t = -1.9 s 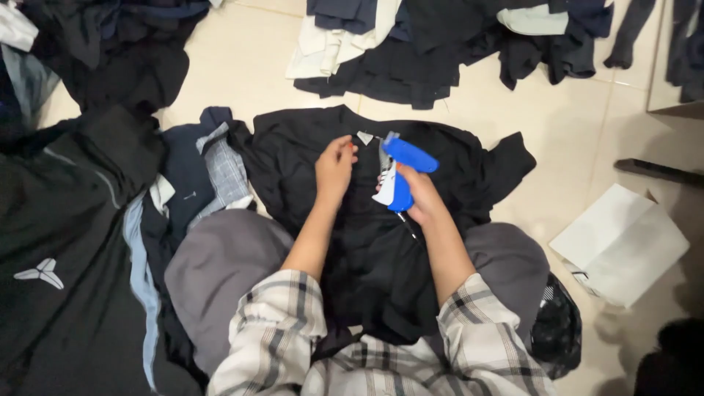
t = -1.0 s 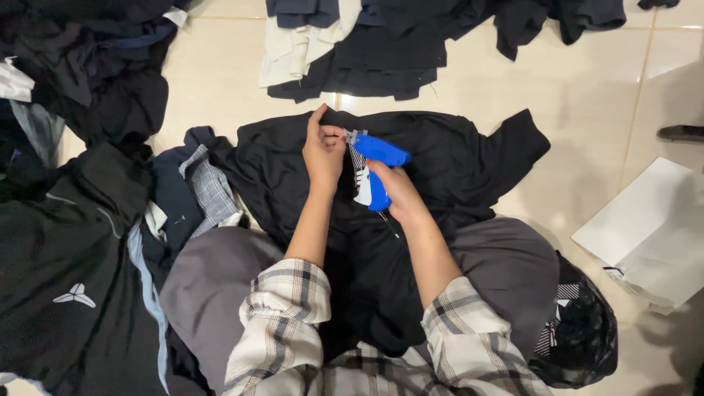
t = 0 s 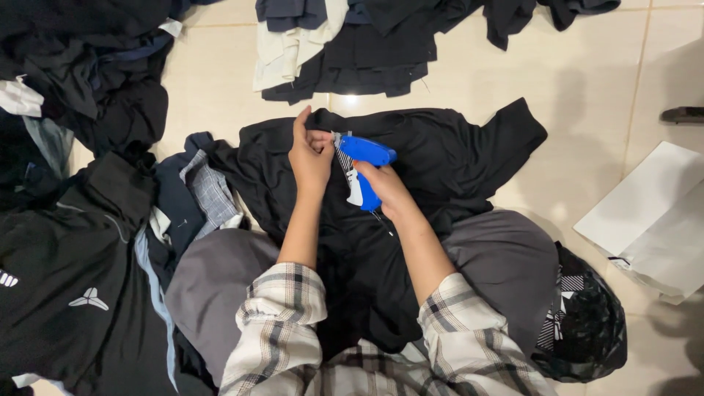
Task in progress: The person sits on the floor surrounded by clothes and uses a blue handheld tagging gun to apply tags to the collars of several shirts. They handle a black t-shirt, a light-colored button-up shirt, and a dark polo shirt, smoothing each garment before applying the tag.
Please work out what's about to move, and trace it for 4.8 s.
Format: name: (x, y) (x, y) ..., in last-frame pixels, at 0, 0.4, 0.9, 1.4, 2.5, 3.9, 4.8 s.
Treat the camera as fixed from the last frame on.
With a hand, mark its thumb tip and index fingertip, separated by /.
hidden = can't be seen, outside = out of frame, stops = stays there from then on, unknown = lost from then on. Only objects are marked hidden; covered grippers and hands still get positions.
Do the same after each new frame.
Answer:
blue tagging gun: (366, 164) (365, 168) (367, 163) (365, 163) (364, 161) (615, 254) (550, 345)
plain black t-shirt: (363, 220) (360, 223) (362, 221) (360, 218) (355, 219) (336, 188) (336, 188)
striped hang tag: (345, 163) (342, 164) (342, 165) (341, 165) (338, 158) (318, 173) (318, 173)
left hand: (326, 145)/(309, 112) (323, 149)/(306, 104) (332, 144)/(301, 106) (329, 147)/(319, 118) (327, 137)/(319, 122) (465, 242)/(480, 225) (431, 251)/(446, 241)
right hand: (347, 160)/(357, 158) (347, 164)/(356, 162) (349, 159)/(357, 161) (343, 166)/(344, 163) (350, 167)/(345, 172) (563, 248)/(609, 222) (545, 302)/(578, 279)

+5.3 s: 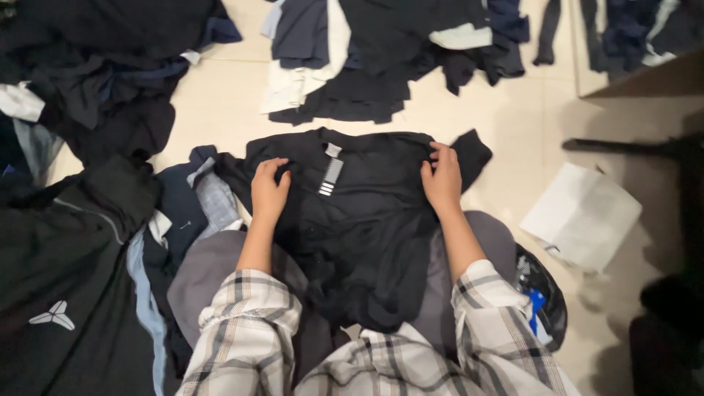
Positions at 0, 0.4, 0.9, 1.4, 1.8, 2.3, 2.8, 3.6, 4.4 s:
plain black t-shirt: (361, 220) (357, 224) (352, 214) (228, 230) (26, 324) (18, 316) (1, 326) outside (88, 341)
striped hang tag: (331, 177) (331, 177) (323, 167) (145, 239) outside outside outside outside outside
left hand: (287, 172)/(286, 160) (275, 156)/(249, 135) (230, 156)/(226, 156) outside outside (21, 349)/outside (128, 344)/(95, 328) outside (108, 367)/(76, 364)
right hand: (426, 164)/(432, 145) (420, 157)/(426, 136) (416, 138)/(418, 133) (237, 117)/(228, 109) outside (153, 314)/(99, 279) (131, 348)/(74, 328) outside (181, 302)/(171, 286)

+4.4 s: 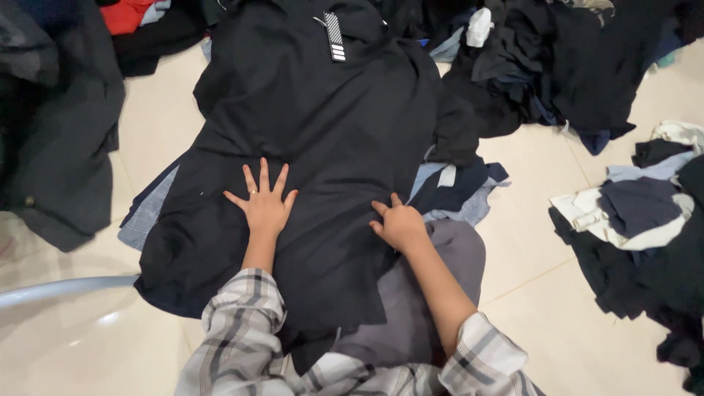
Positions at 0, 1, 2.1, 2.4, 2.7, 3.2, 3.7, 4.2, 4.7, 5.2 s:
plain black t-shirt: (308, 165) (303, 150) (293, 139) (277, 139) (273, 151) (266, 146) (267, 148) (328, 125) stops
black Space Bear print t-shirt: (588, 61) (588, 61) (588, 61) (588, 61) (588, 61) (588, 61) (588, 61) (588, 61) (588, 61) (586, 43)
left hand: (295, 191)/(287, 166) (282, 186)/(280, 161) (225, 154)/(210, 132) (270, 177)/(254, 153) (274, 230)/(269, 206) (332, 144)/(324, 116) (379, 100)/(367, 93) (532, 181)/(528, 156) (527, 71)/(544, 24) (490, 81)/(496, 78)
right hand: (372, 222)/(374, 204) (429, 148)/(448, 140) (395, 186)/(419, 180) (395, 148)/(408, 106) (378, 183)/(388, 148) (380, 193)/(391, 162) (399, 187)/(403, 160) (551, 191)/(560, 161) (569, 135)/(594, 89) (567, 165)/(569, 136)

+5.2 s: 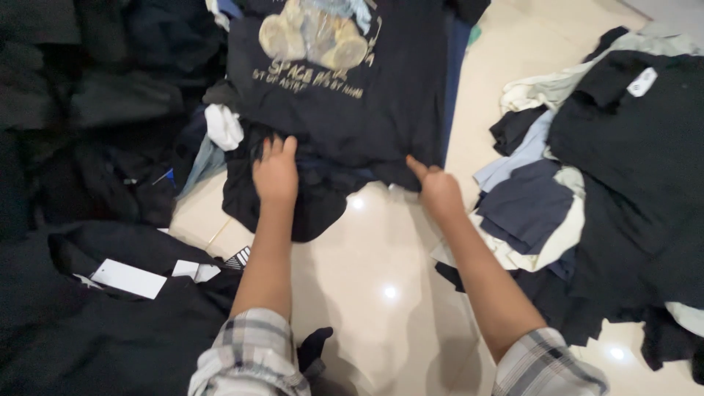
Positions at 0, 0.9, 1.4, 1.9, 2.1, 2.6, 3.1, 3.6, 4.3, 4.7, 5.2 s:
black Space Bear print t-shirt: (347, 72) (332, 108) (322, 104) stops
black t-shirt with sleeve patch: (638, 181) (638, 181) (638, 181) (638, 181) (638, 181) (628, 203) (650, 217) (672, 342) outside outside outside
left hand: (286, 154)/(292, 145) (294, 150)/(277, 121) (318, 250)/(299, 224) (462, 385)/(457, 339) (506, 389)/(505, 342) (580, 283)/(630, 255) (550, 310)/(580, 291) outside outside (445, 391)/(443, 342) outside/(488, 389)
right hand: (428, 189)/(411, 158) (388, 194)/(380, 156) (388, 269)/(393, 222) outside/(526, 377) outside/(599, 368) (569, 394)/(610, 358) (567, 385)/(638, 363) outside/(636, 378) outside outside outside/(522, 388)

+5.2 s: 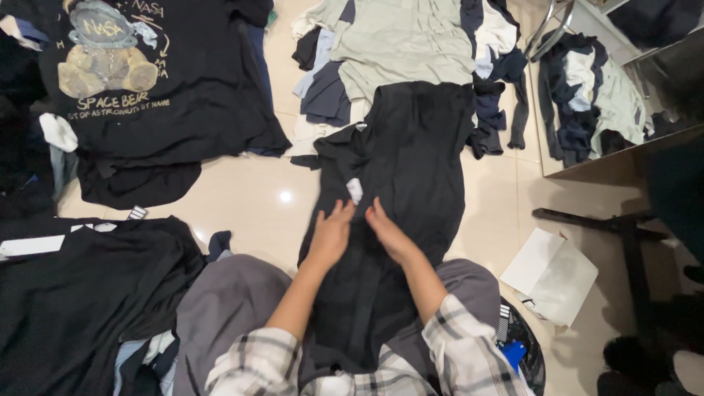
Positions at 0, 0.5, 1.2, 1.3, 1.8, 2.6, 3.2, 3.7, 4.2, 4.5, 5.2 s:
black t-shirt with sleeve patch: (391, 209) (406, 233) (421, 286) (425, 280) (414, 273) (346, 218) (351, 243) (335, 256) (341, 277) (334, 258) (363, 196)
left hand: (345, 224)/(355, 207) (403, 356)/(420, 353) (408, 219)/(411, 218) (378, 200)/(382, 189) (291, 217)/(279, 203) (339, 250)/(336, 221) (340, 246)/(345, 236) (346, 203)/(336, 201) (333, 245)/(346, 230) (284, 235)/(280, 220) (322, 140)/(302, 95)
right hand: (368, 203)/(377, 198) (384, 216)/(406, 208) (469, 275)/(461, 259) (493, 267)/(487, 257) (491, 226)/(482, 213) (364, 263)/(361, 232) (420, 224)/(442, 201) (328, 298)/(308, 284) (317, 191)/(330, 170) (423, 189)/(422, 165) (423, 159)/(447, 116)

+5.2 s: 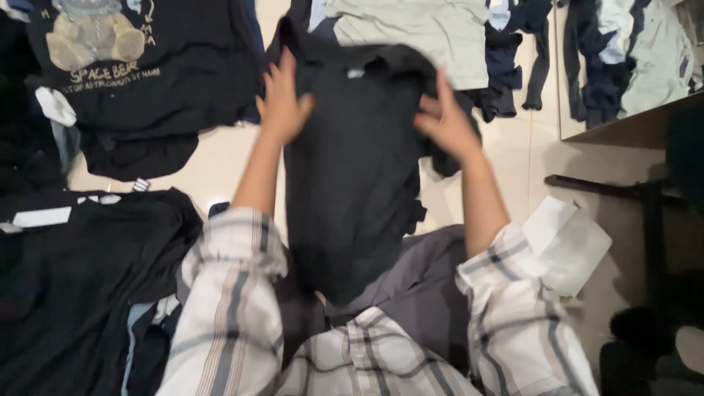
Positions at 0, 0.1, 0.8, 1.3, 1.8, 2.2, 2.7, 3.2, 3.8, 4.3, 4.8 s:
black t-shirt with sleeve patch: (352, 160) (357, 162) (341, 166) (348, 237) (359, 256) (359, 263) (349, 238) (354, 205) (371, 235) stops
left hand: (311, 101)/(286, 52) (337, 177)/(334, 151) (306, 250)/(325, 236) (276, 311)/(326, 296) (344, 223)/(342, 197) (332, 241)/(327, 242) (296, 170)/(298, 149) (319, 147)/(319, 131) (340, 200)/(322, 165) (426, 235)/(431, 193) (498, 309)/(510, 303)
right hand: (417, 119)/(445, 70) (405, 178)/(411, 132) (427, 214)/(409, 198) (510, 317)/(495, 308) (389, 214)/(386, 191) (382, 244)/(385, 243) (385, 181)/(390, 170) (389, 163)/(389, 165) (363, 210)/(374, 177) (461, 248)/(492, 219) (486, 344)/(513, 321)

